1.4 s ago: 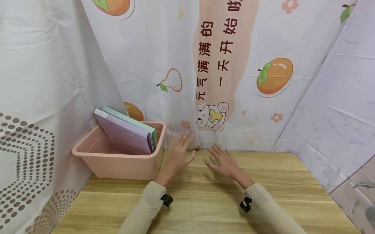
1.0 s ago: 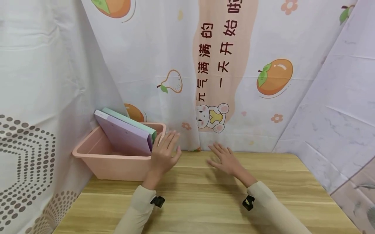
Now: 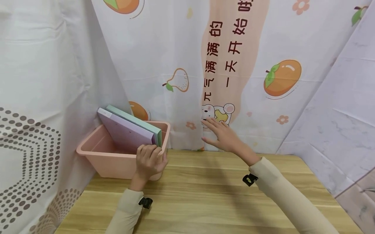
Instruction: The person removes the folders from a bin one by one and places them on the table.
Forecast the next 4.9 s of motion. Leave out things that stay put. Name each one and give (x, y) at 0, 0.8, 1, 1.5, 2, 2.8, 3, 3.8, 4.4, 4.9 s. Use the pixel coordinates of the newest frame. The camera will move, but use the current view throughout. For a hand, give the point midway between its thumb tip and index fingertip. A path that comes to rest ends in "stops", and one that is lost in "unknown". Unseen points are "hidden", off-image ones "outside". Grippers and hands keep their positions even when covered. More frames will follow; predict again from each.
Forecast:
right hand: (201, 130) (180, 119) (177, 117) (167, 117) (149, 127) (149, 132) (151, 133) (151, 131) stops

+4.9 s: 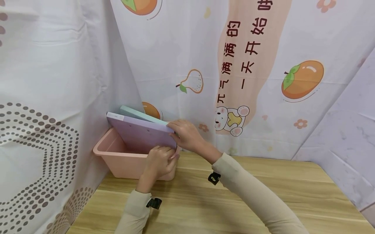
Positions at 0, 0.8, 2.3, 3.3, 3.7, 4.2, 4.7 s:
purple folder: (142, 136) (144, 134) (148, 131) stops
right hand: (166, 131) (166, 129) (170, 123) stops

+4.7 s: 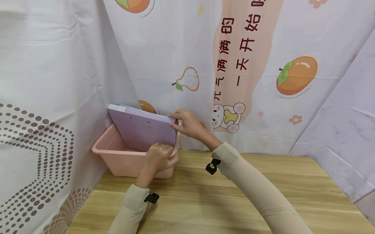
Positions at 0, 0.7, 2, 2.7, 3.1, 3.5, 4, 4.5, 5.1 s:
purple folder: (144, 130) (144, 129) (144, 130) (144, 126) (143, 123) stops
right hand: (166, 121) (166, 120) (164, 120) (167, 117) (170, 115) stops

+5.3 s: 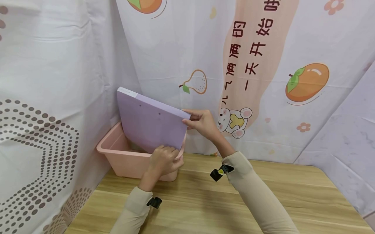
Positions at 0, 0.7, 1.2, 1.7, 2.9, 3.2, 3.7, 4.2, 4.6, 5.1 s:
purple folder: (152, 124) (151, 124) (152, 122) (153, 120) (163, 102) (171, 94) (192, 89) (227, 96) (235, 120) (243, 125)
right hand: (180, 117) (180, 118) (181, 116) (183, 116) (206, 105) (219, 103) (246, 98) (281, 102) (286, 115) (296, 117)

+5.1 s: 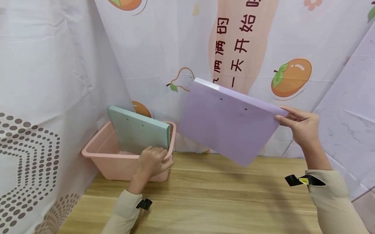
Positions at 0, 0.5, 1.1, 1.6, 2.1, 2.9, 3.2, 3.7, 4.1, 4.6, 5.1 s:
purple folder: (230, 122) (231, 140) (226, 149) (219, 152) (216, 154) (215, 154) (215, 153) (215, 153) (215, 153) (217, 154) (216, 157)
right hand: (280, 113) (277, 124) (266, 130) (258, 132) (254, 134) (253, 136) (253, 135) (253, 136) (253, 136) (255, 136) (256, 137)

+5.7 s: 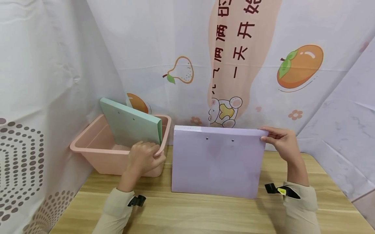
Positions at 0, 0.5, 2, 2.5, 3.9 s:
purple folder: (219, 162) (219, 161) (216, 164) (214, 166) (208, 170)
right hand: (262, 134) (260, 134) (254, 137) (252, 139) (242, 141)

